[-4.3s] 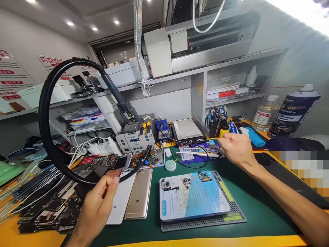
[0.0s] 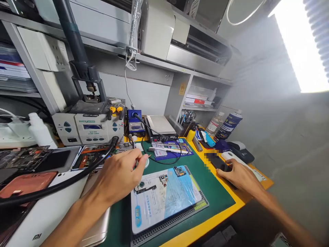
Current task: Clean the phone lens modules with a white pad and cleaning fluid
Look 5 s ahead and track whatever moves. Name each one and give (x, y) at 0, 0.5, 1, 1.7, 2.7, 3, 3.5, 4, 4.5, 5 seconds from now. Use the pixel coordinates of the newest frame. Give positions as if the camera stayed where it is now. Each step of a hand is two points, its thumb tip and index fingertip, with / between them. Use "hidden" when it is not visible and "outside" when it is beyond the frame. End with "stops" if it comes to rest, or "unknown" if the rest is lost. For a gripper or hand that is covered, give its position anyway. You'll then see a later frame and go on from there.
square single-lens camera module: (179, 170) (179, 170) (179, 170) (179, 170) (180, 171) (176, 173) stops
left hand: (145, 156)/(136, 169) (138, 173)/(137, 174) (135, 185)/(138, 180) (133, 185)/(136, 181) (162, 178)/(164, 175) (159, 179)/(163, 176) stops
right hand: (221, 167)/(224, 165) (187, 147)/(196, 156) (172, 157)/(183, 158) (176, 147)/(188, 148) (187, 160)/(191, 157) (191, 173)/(186, 167) stops

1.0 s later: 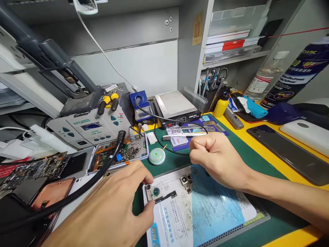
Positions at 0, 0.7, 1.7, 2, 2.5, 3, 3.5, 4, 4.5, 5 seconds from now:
left hand: (146, 194)/(149, 188) (144, 194)/(148, 188) (182, 183)/(185, 180) (178, 185)/(184, 181) (178, 186)/(184, 181) (178, 186)/(186, 181) (176, 187)/(185, 183) stops
right hand: (193, 154)/(214, 156) (197, 136)/(222, 136) (223, 160)/(229, 151) (231, 175)/(219, 163) (230, 178)/(218, 166) (230, 177)/(219, 165) (232, 176)/(218, 164) (231, 177)/(217, 165) (229, 176)/(214, 164) (224, 176)/(205, 164)

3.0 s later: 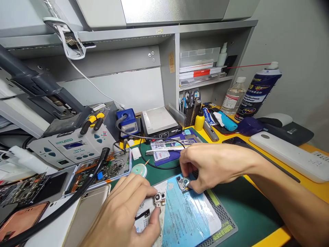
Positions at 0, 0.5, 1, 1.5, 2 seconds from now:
right hand: (197, 189)/(190, 178) (198, 188)/(190, 178) (197, 189)/(188, 178) (196, 188)/(186, 178) (190, 189)/(178, 177)

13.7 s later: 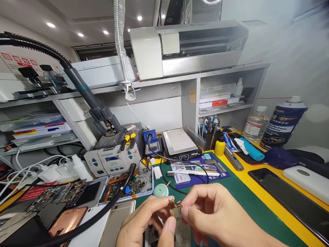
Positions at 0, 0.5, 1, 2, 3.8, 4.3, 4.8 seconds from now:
right hand: (178, 218)/(184, 219) (174, 217)/(181, 224) (180, 220)/(182, 227) (177, 214)/(184, 224) (177, 207)/(181, 224) (175, 206)/(180, 222) (175, 208)/(171, 199)

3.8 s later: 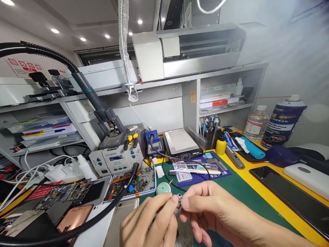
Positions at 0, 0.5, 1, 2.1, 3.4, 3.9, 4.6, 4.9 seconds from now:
right hand: (179, 201)/(184, 217) (178, 200)/(182, 216) (178, 202)/(173, 194) (179, 199)/(184, 217) (176, 202)/(183, 211) (181, 205)/(184, 204) (184, 202)/(187, 204) (185, 203)/(188, 208)

